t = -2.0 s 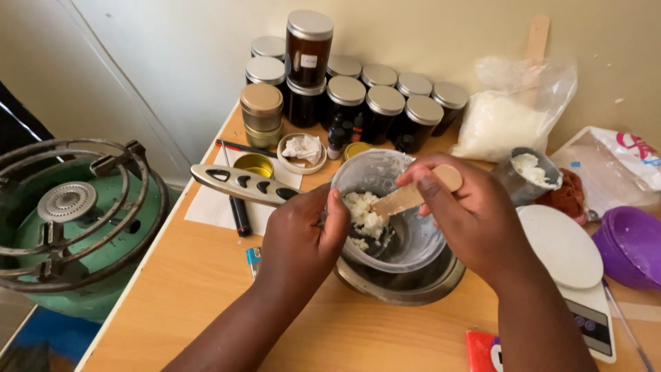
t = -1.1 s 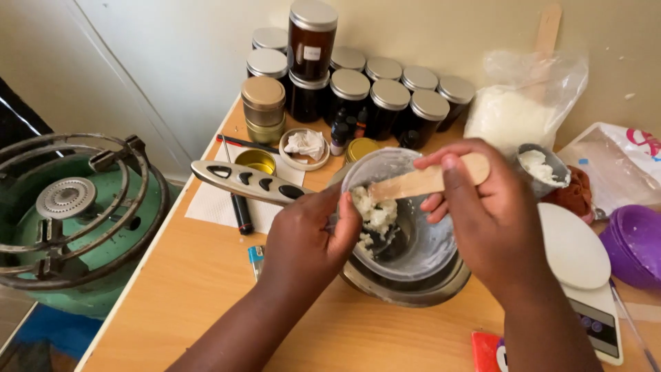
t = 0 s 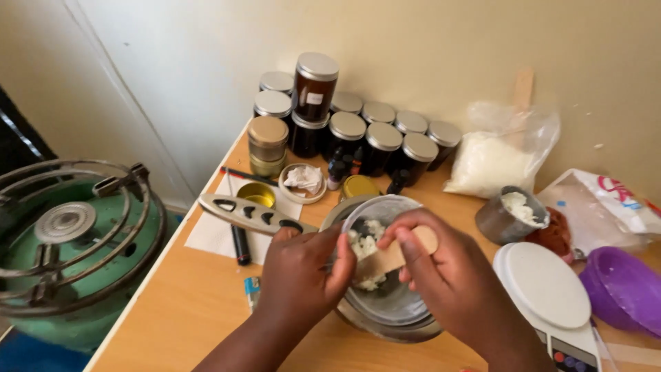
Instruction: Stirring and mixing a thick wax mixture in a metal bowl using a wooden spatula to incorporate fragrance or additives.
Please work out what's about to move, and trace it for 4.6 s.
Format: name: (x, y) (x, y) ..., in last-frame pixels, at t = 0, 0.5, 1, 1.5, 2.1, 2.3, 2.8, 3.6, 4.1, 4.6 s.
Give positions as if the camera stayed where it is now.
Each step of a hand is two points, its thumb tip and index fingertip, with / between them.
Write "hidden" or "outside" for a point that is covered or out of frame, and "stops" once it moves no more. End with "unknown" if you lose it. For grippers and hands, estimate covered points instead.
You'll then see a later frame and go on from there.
wooden spatula: (395, 255) (417, 242) (402, 249) (411, 226) (413, 246) (411, 238) (401, 249) (398, 241) (413, 238) (424, 244)
left hand: (344, 239)/(349, 244) (345, 239)/(352, 243) (339, 235)/(330, 268) (337, 235)/(328, 269) (341, 237)/(334, 266) (340, 238)/(329, 267) stops
right hand: (399, 234)/(386, 246) (416, 249)/(400, 233) (410, 227)/(401, 239) (421, 220)/(402, 217) (408, 237)/(402, 248) (406, 247)/(393, 231) (410, 228)/(397, 241) (408, 225)/(394, 232) (407, 241)/(394, 231) (428, 224)/(415, 240)

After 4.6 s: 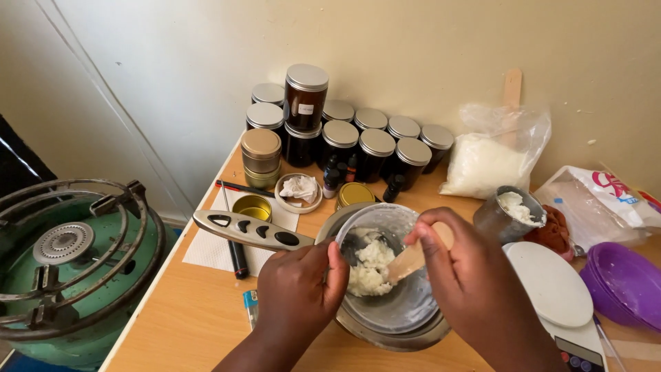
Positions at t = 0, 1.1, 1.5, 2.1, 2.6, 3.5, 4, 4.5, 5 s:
clear plastic jug with wax: (388, 268) (386, 273) (386, 268) (391, 268) (373, 259) (385, 265) (380, 264) stops
wooden spatula: (418, 253) (387, 266) (409, 249) (429, 250) (384, 245) (401, 267) (386, 258) (395, 240) (404, 248)
right hand: (420, 233)/(409, 249) (391, 248)/(383, 258) (405, 249)/(389, 239) (447, 225)/(430, 231) (393, 237)/(381, 236) (392, 268)/(388, 279) (388, 249)/(378, 248) (401, 233)/(391, 228) (401, 245)/(391, 237)

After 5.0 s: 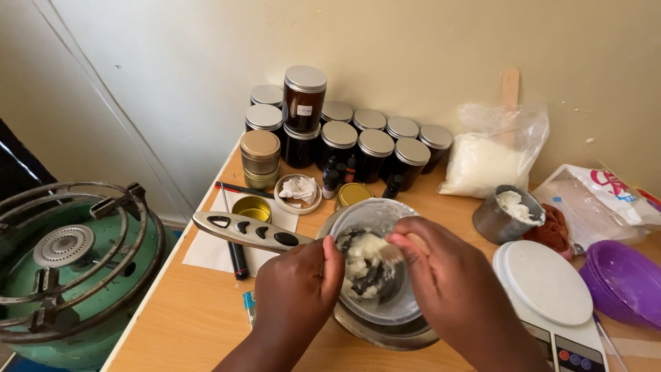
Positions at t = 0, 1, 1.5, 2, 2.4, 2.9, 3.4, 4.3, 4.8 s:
wooden spatula: (403, 247) (384, 245) (395, 249) (393, 264) (397, 236) (411, 247) (392, 262) (400, 260) (389, 240)
right hand: (401, 244)/(390, 237) (397, 236)/(386, 234) (399, 258)/(381, 245) (400, 240)/(392, 256) (406, 234)/(392, 228) (415, 235)/(404, 231) (397, 239)/(386, 253) (402, 238)/(391, 255) (397, 229)/(383, 234)

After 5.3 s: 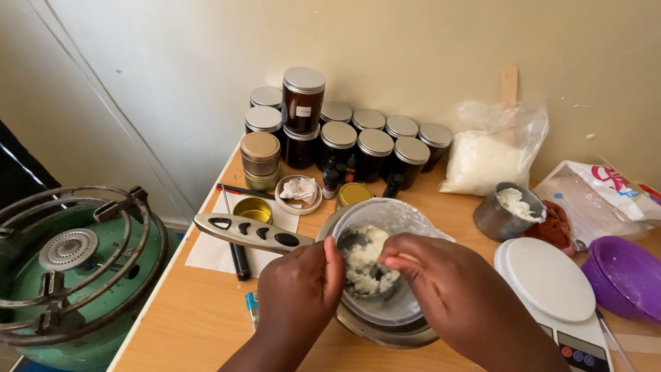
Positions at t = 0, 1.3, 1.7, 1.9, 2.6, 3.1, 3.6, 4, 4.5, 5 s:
wooden spatula: (400, 259) (391, 259) (413, 253) (421, 236) (401, 261) (399, 240) (406, 245) (394, 244) (405, 255) (388, 255)
right hand: (391, 263)/(386, 270) (388, 239)/(382, 247) (426, 223)/(413, 232) (431, 219)/(420, 220) (402, 241)/(390, 259) (411, 230)/(390, 231) (403, 244)/(390, 247) (403, 235)/(384, 239) (407, 260)/(381, 249) (391, 244)/(376, 252)

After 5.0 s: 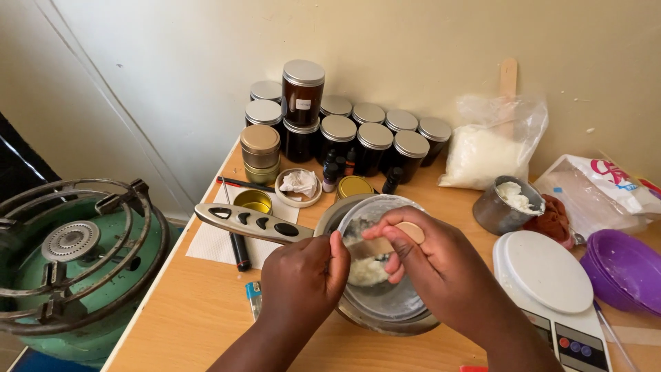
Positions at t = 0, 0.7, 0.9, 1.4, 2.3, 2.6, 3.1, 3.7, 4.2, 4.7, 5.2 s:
wooden spatula: (386, 242) (387, 231) (389, 245) (394, 227) (381, 246) (400, 252) (410, 229) (468, 206) (528, 206) (478, 211) (529, 191)
right hand: (389, 230)/(374, 239) (391, 224)/(375, 229) (387, 234)/(375, 241) (401, 229)/(380, 220) (385, 248)/(365, 246) (415, 247)/(392, 245) (417, 235)/(395, 231) (497, 183)/(493, 192) (643, 173)/(610, 177) (519, 183)/(511, 187) (605, 155)/(572, 171)

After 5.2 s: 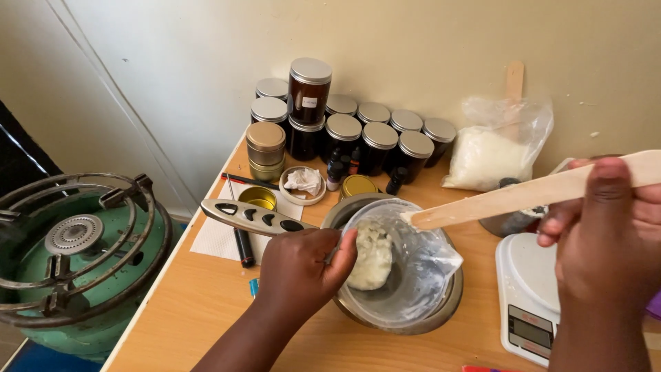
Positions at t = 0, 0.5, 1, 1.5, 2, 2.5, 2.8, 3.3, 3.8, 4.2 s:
clear plastic jug with wax: (398, 261) (389, 250) (393, 255) (401, 264) (395, 257) (402, 266) (405, 269) (395, 256) (399, 265) (406, 270)
wooden spatula: (537, 192) (542, 214) (518, 199) (510, 197) (485, 212) (468, 204) (452, 206) (451, 224) (427, 215) (423, 214)
left hand: (354, 236)/(325, 270) (338, 227)/(314, 269) (343, 229)/(313, 266) (351, 235)/(319, 270) (343, 230)/(317, 269) (354, 235)/(318, 270) (356, 238)/(324, 273) (342, 230)/(316, 271) (352, 231)/(317, 269) (364, 240)/(330, 277)
right hand: (615, 157)/(581, 173) (584, 188)/(559, 194) (558, 178)/(562, 181) (554, 177)/(543, 178) (515, 185)/(512, 190) (490, 186)/(485, 184) (474, 190)/(466, 189) (460, 203)/(458, 210) (437, 200)/(433, 200) (441, 205)/(433, 204)

